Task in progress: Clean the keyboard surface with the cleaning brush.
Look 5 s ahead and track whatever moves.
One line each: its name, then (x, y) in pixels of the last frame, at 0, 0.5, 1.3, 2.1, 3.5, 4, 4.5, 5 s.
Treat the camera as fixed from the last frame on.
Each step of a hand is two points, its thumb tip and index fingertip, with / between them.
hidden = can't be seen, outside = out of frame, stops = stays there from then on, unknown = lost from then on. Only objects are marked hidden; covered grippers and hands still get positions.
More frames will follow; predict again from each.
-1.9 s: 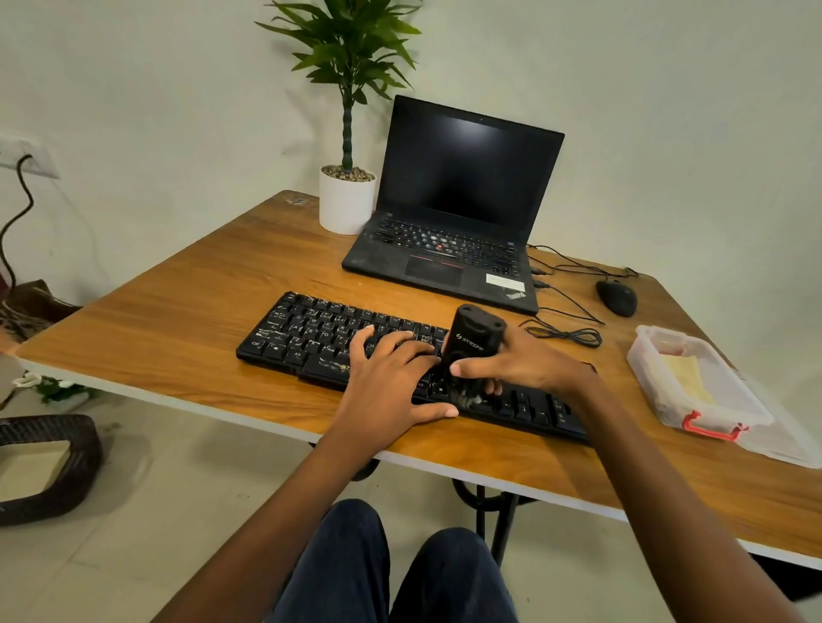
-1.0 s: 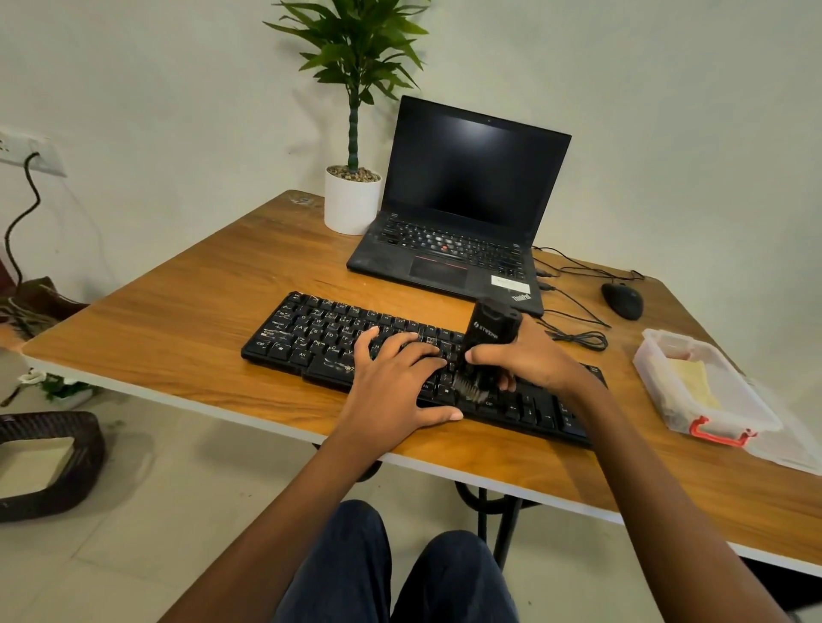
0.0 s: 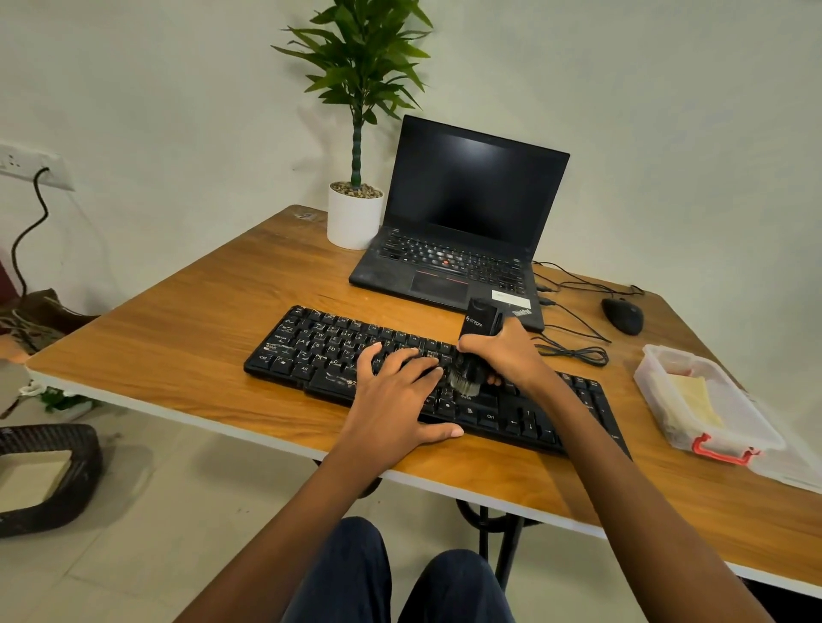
black cleaning brush: (475, 344) (471, 343) (474, 327) (463, 334) (471, 313) stops
right hand: (456, 343)/(468, 351) (450, 342)/(462, 351) (451, 328)/(460, 327) (445, 331)/(454, 326) (450, 306)/(467, 299) (440, 316)/(462, 308) (435, 317)/(464, 303) (445, 310)/(462, 302)

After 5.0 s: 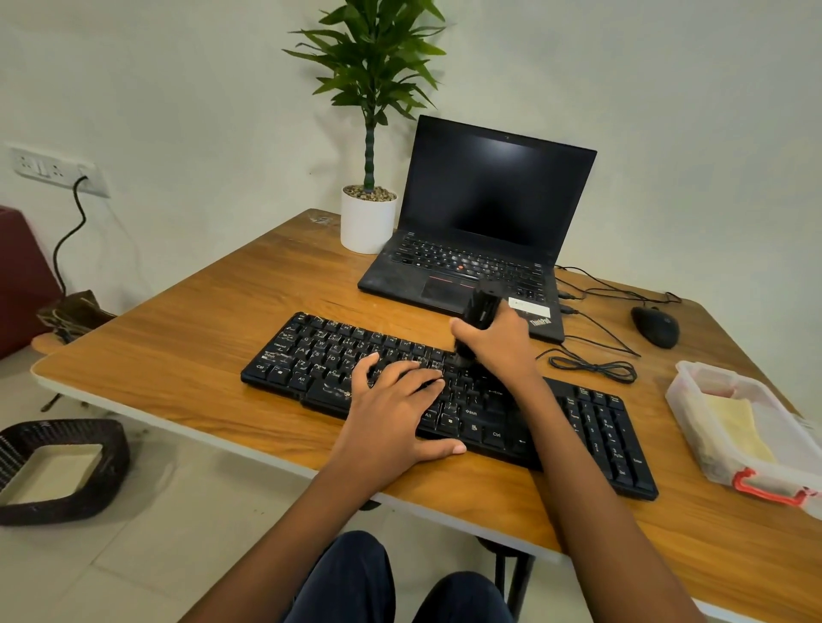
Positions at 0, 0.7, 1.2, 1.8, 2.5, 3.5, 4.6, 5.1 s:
black cleaning brush: (477, 321) (474, 337) (469, 378) (483, 354) (457, 378) (444, 364) (499, 359) (469, 357)
left hand: (468, 436)/(439, 393) (467, 440)/(417, 340) (468, 440)/(419, 341) (466, 439)/(422, 342) (466, 437)/(422, 343) (471, 437)/(428, 347) (421, 426)/(399, 347) (414, 423)/(390, 363)
right hand: (451, 319)/(471, 311) (439, 345)/(458, 335) (436, 382)/(454, 374) (448, 357)/(465, 354) (423, 385)/(441, 372) (410, 368)/(431, 364) (465, 358)/(481, 348) (440, 356)/(455, 353)

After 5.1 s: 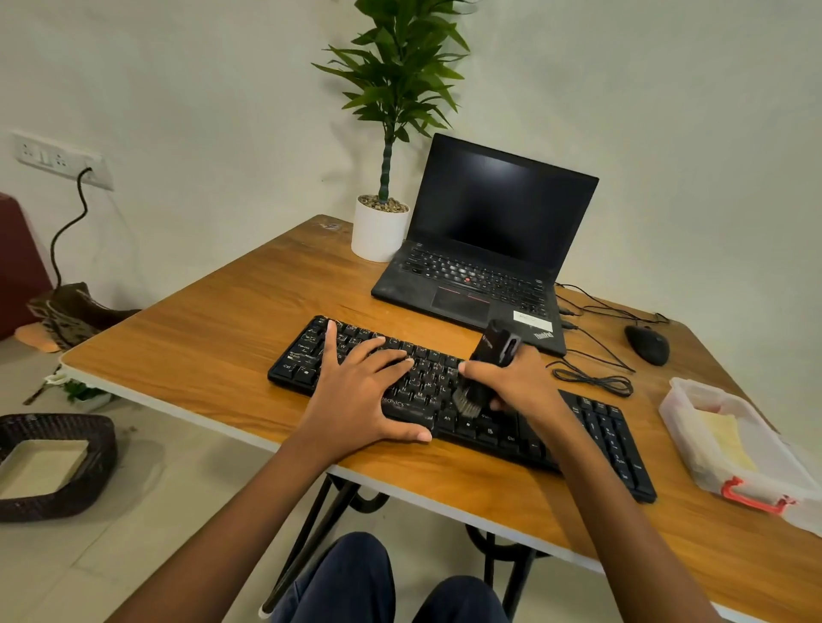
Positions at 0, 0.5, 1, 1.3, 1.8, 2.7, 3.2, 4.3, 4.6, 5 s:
black cleaning brush: (487, 366) (483, 360) (478, 345) (475, 325) (479, 326) (471, 345) (464, 348) (470, 351) stops
right hand: (459, 364)/(473, 362) (459, 360)/(468, 366) (455, 345)/(465, 353) (452, 324)/(470, 318) (455, 326)/(473, 317) (450, 339)/(462, 340) (433, 350)/(450, 350) (441, 346)/(461, 347) stops

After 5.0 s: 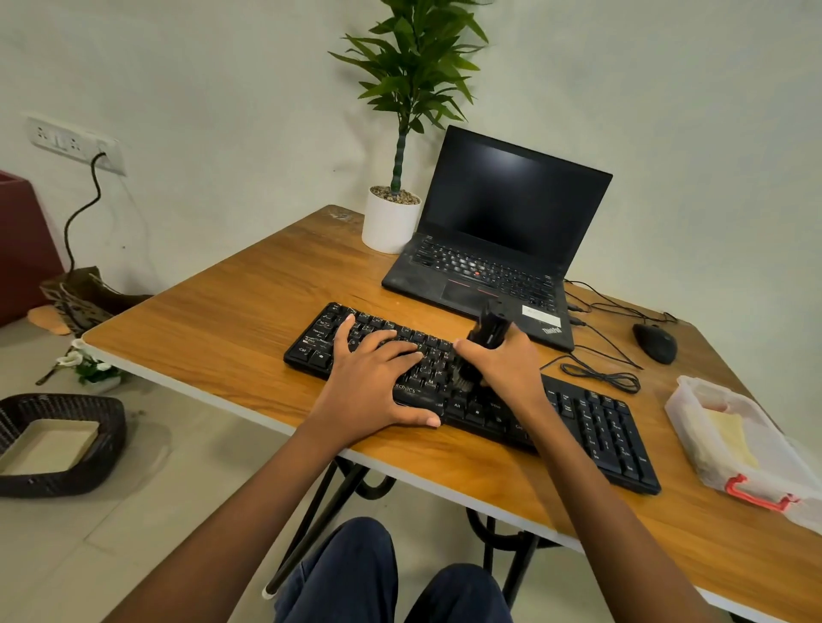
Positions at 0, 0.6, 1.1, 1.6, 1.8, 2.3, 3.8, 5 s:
black cleaning brush: (482, 346) (484, 317) (475, 329) (465, 323) (468, 311) (462, 317) (459, 334) (441, 335)
right hand: (452, 340)/(470, 337) (456, 316)/(473, 316) (454, 324)/(467, 327) (442, 324)/(454, 323) (446, 313)/(462, 307) (438, 320)/(453, 316) (433, 338)/(447, 334) (416, 339)/(432, 336)

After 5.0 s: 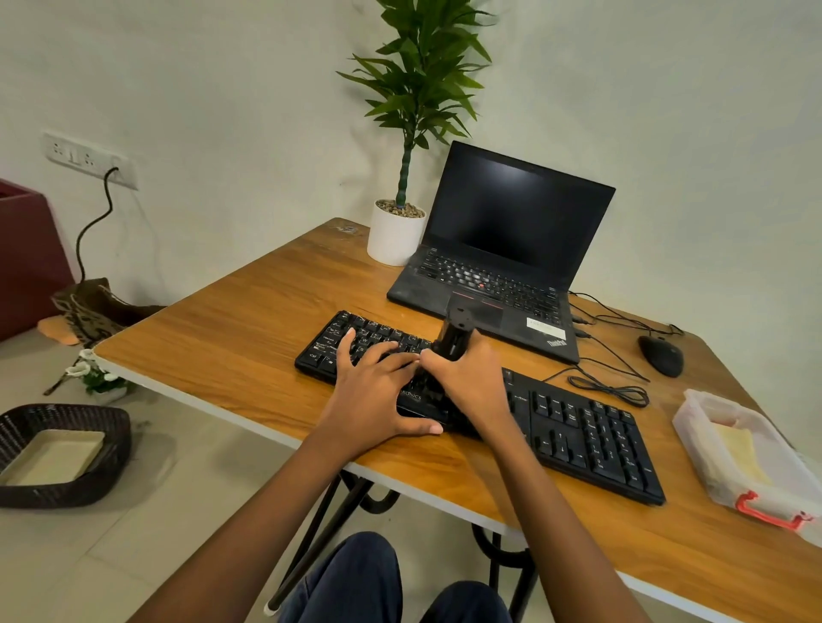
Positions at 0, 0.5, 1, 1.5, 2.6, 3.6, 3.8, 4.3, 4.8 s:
black cleaning brush: (447, 348) (441, 354) (469, 331) (474, 330) (460, 335) (457, 326) (443, 323) (444, 339) (445, 348)
left hand: (449, 425)/(418, 369) (447, 425)/(417, 349) (449, 427)/(419, 350) (449, 428)/(420, 351) (445, 424)/(419, 350) (445, 422)/(420, 350) (446, 422)/(418, 351) (445, 424)/(413, 344) (444, 423)/(409, 341)
right hand: (421, 352)/(437, 349) (419, 350)/(431, 353) (444, 331)/(458, 332) (455, 324)/(467, 329) (441, 335)/(448, 340) (440, 324)/(449, 328) (422, 328)/(431, 329) (424, 339)/(430, 344) (425, 347)/(435, 353)

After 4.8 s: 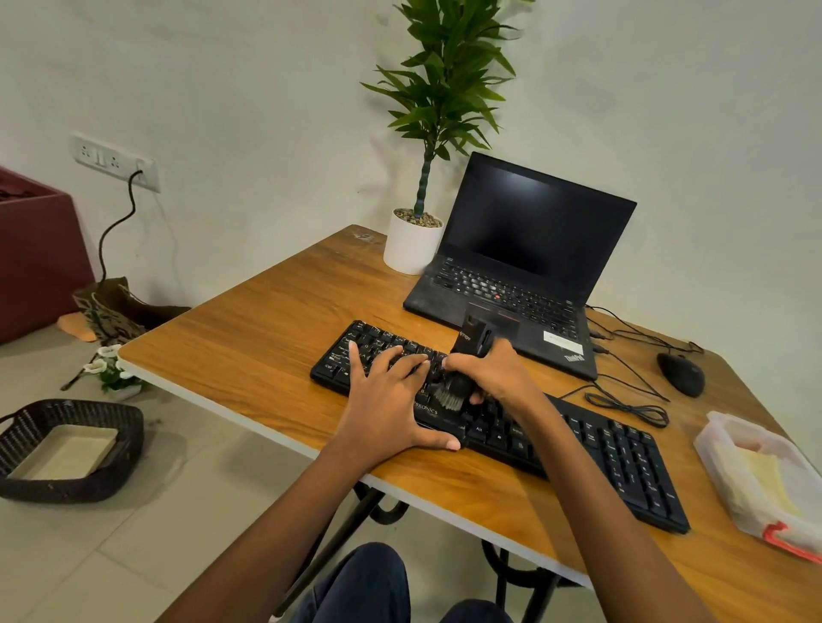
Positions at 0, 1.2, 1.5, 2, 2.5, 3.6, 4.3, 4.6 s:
black cleaning brush: (464, 361) (454, 365) (442, 358) (497, 396) (392, 358) (491, 396) (459, 375) (472, 360)
left hand: (463, 439)/(426, 352) (462, 435)/(411, 346) (460, 434)/(413, 346) (344, 341)/(336, 332) (314, 359)/(331, 333) (313, 361)/(329, 329) (313, 359)/(330, 327) (364, 353)/(347, 318)
right hand: (444, 359)/(454, 366) (431, 367)/(440, 368) (420, 363)/(431, 362) (469, 407)/(480, 387) (367, 372)/(376, 352) (473, 419)/(467, 383) (439, 394)/(444, 368) (449, 367)/(450, 346)

